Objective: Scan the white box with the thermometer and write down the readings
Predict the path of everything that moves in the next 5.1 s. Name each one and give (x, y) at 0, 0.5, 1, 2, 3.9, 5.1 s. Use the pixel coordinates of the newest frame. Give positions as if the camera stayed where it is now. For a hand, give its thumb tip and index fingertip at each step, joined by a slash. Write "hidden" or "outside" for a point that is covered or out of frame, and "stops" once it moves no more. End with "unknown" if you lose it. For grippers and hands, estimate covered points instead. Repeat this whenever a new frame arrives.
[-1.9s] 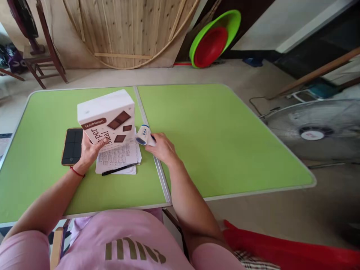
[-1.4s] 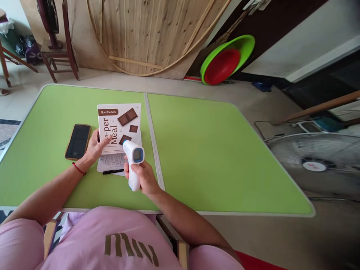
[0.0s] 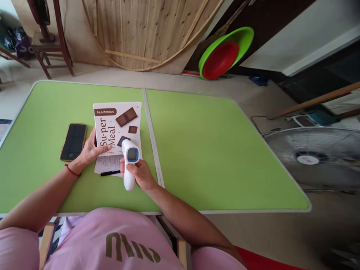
white and blue infrared thermometer: (130, 163) (131, 164) (131, 164) (136, 160) (157, 149) (157, 149)
black pen: (112, 173) (112, 173) (112, 173) (112, 173) (116, 172) (148, 162)
left hand: (112, 147)/(107, 131) (114, 149)/(109, 133) (114, 150)/(110, 132) (114, 149)/(108, 131) (107, 148)/(82, 123) (126, 209)/(137, 175)
right hand: (124, 166)/(121, 165) (126, 167)/(123, 166) (126, 168)/(124, 168) (130, 165)/(131, 164) (129, 170)/(126, 169) (132, 160)/(134, 164)

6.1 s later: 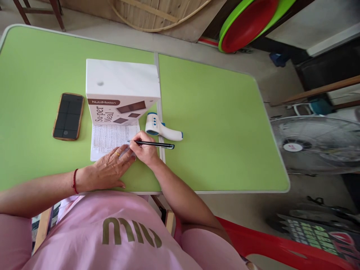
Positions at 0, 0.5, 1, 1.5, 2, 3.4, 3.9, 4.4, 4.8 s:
white and blue infrared thermometer: (161, 129) (161, 129) (161, 129) (161, 129) (161, 129) (161, 129) (161, 129) (156, 128) (166, 116)
black pen: (152, 144) (151, 144) (152, 145) (153, 144) (155, 142) (159, 141) (126, 160) (113, 154) (113, 154)
right hand: (131, 141)/(134, 144) (132, 141)/(134, 144) (132, 141)/(135, 144) (133, 141)/(136, 144) (134, 140)/(137, 143) (136, 138)/(139, 140) (131, 144)/(127, 145) (152, 137)/(153, 121) (158, 129)/(166, 119)

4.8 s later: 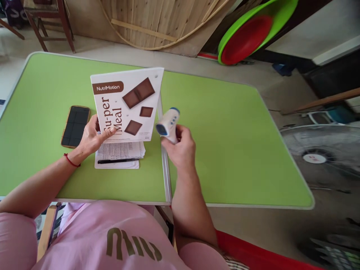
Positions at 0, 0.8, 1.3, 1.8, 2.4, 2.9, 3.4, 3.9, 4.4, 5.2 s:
white Super Meal box: (126, 105) (131, 109) (132, 110) (132, 110) (131, 110) (131, 111) (119, 91) (127, 103) stops
white and blue infrared thermometer: (169, 126) (141, 150) (138, 151) (138, 152) (138, 151) (155, 148) (158, 137) (149, 138) (152, 140) (152, 140)
black pen: (118, 160) (118, 160) (118, 160) (118, 160) (118, 160) (118, 160) (118, 160) (118, 160) (117, 161) (157, 151)
left hand: (117, 130)/(108, 119) (119, 133)/(109, 122) (119, 134)/(110, 120) (119, 134)/(109, 120) (122, 134)/(113, 123) (119, 134)/(108, 122) (112, 126)/(99, 110) (111, 128)/(104, 113) unknown
right hand: (162, 138)/(170, 129) (131, 158)/(132, 156) (128, 158)/(131, 160) (128, 159)/(129, 159) (130, 161)/(132, 158) (144, 157)/(144, 154) (148, 149)/(155, 138) (146, 146)/(149, 135) (127, 163)/(125, 161) (136, 151)/(140, 152)

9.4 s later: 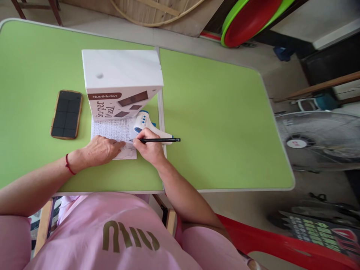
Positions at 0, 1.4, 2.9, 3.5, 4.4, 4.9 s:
white Super Meal box: (121, 84) (120, 87) (124, 95) (124, 95) (123, 94) (117, 84)
white and blue infrared thermometer: (150, 127) (150, 127) (136, 142) (136, 141) (142, 138) (165, 128)
black pen: (155, 140) (108, 160) stops
left hand: (116, 148)/(118, 147) (109, 117)/(95, 93) (114, 118)/(102, 111) (114, 118)/(102, 111) (112, 118)/(101, 110) (105, 113)/(93, 92)
right hand: (134, 139)/(138, 142) (121, 157)/(119, 151) (128, 150)/(130, 151) (127, 150)/(128, 150) (132, 149)/(132, 144) (146, 141)/(152, 137)

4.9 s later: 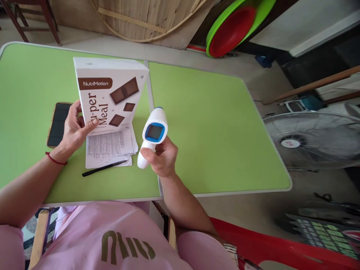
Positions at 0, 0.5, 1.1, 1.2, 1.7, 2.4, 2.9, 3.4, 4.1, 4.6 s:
white Super Meal box: (110, 96) (118, 98) stops
white and blue infrared thermometer: (152, 136) (144, 135) stops
black pen: (104, 167) (104, 167) (104, 165) (105, 167) (154, 146) (153, 151) (149, 153) stops
left hand: (100, 123)/(89, 104) (102, 127)/(93, 104) (98, 124)/(85, 108) (96, 126)/(83, 115) (115, 150)/(118, 148) (113, 155)/(121, 152) stops
right hand: (140, 148)/(145, 143) (143, 145)/(147, 143) (119, 162)/(116, 160) (118, 164)/(117, 164) (132, 145)/(132, 145) (133, 146)/(136, 149) (130, 148)/(134, 151) stops

